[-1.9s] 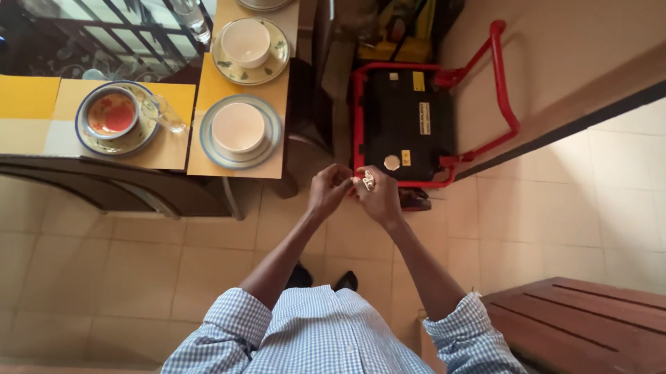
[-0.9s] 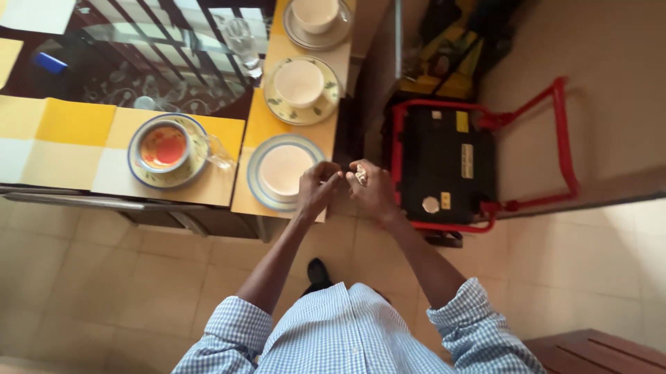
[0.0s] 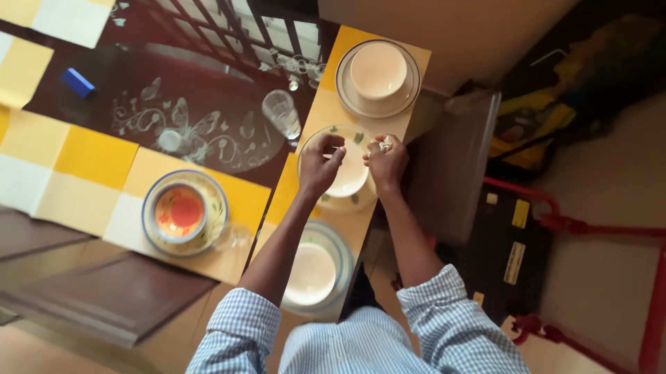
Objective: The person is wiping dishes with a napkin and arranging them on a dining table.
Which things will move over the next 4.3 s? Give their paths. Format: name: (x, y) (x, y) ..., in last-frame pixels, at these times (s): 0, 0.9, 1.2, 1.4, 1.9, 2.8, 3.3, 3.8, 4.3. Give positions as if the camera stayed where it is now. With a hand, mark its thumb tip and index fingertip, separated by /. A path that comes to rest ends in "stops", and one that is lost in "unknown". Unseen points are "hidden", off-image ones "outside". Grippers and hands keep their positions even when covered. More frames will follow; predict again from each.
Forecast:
crumpled napkin: (383, 145) (415, 112) (414, 109) (416, 106) (414, 101) (390, 118) (385, 142) (390, 160) (407, 123)
left hand: (343, 148)/(341, 141) (352, 104)/(342, 93) (351, 103)/(345, 93) (352, 99)/(345, 88) (352, 96)/(343, 84) (331, 121)/(334, 114) (332, 132)/(336, 127) (323, 143)/(325, 136) (340, 114)/(340, 109)
right hand: (372, 141)/(374, 139) (405, 110)/(409, 110) (407, 107)/(411, 109) (408, 103)/(412, 103) (408, 98)/(411, 100) (385, 114)/(387, 117) (379, 142)/(382, 141) (385, 161)/(388, 161) (398, 119)/(399, 119)

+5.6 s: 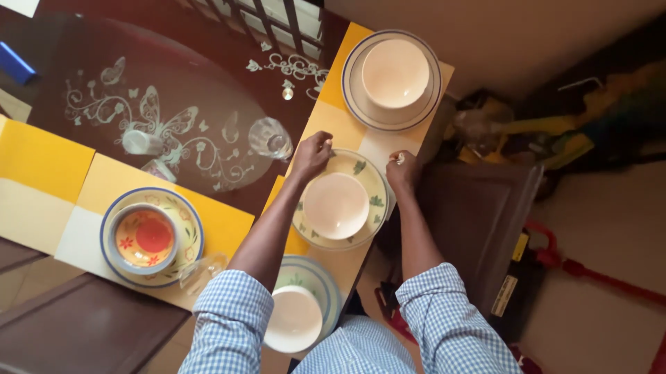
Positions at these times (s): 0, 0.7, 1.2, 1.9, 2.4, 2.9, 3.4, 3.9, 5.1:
crumpled napkin: (400, 159) (391, 199) (391, 191) (374, 232) (335, 284) (330, 282) (326, 283) (324, 282) (321, 364)
light blue-rimmed plate with white bowl: (297, 306) (297, 306) (297, 306) (297, 306) (293, 302) (285, 302) (281, 302) (279, 305) (274, 312)
left hand: (331, 140)/(330, 135) (296, 186)/(291, 184) (294, 183)/(291, 180) (274, 227)/(276, 223) (272, 259)/(275, 251) (266, 263)/(273, 249) (263, 259)/(268, 249) (267, 259)/(272, 249) (292, 347)/(299, 331)
right hand: (394, 160)/(391, 157) (384, 200)/(386, 198) (384, 192)/(387, 190) (371, 229)/(378, 225) (326, 286)/(334, 277) (323, 287)/(328, 279) (316, 286)/(323, 283) (316, 287)/(323, 280) (312, 362)/(321, 352)

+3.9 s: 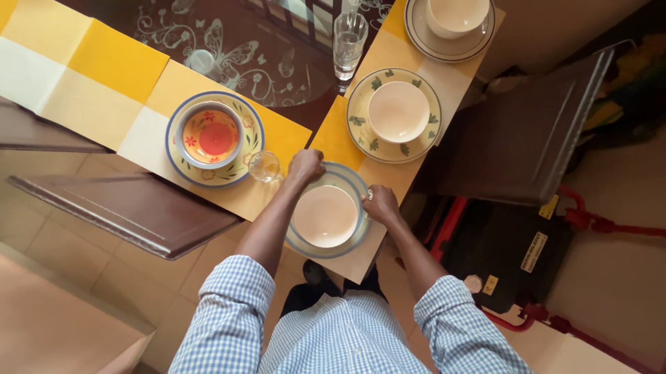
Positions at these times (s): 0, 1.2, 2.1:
crumpled napkin: (369, 194) (381, 232) (483, 346)
left hand: (317, 166)/(321, 159) (359, 205)/(364, 196) (435, 301)/(438, 287)
right hand: (361, 197)/(367, 194) (373, 228)/(381, 221) (469, 340)/(478, 331)

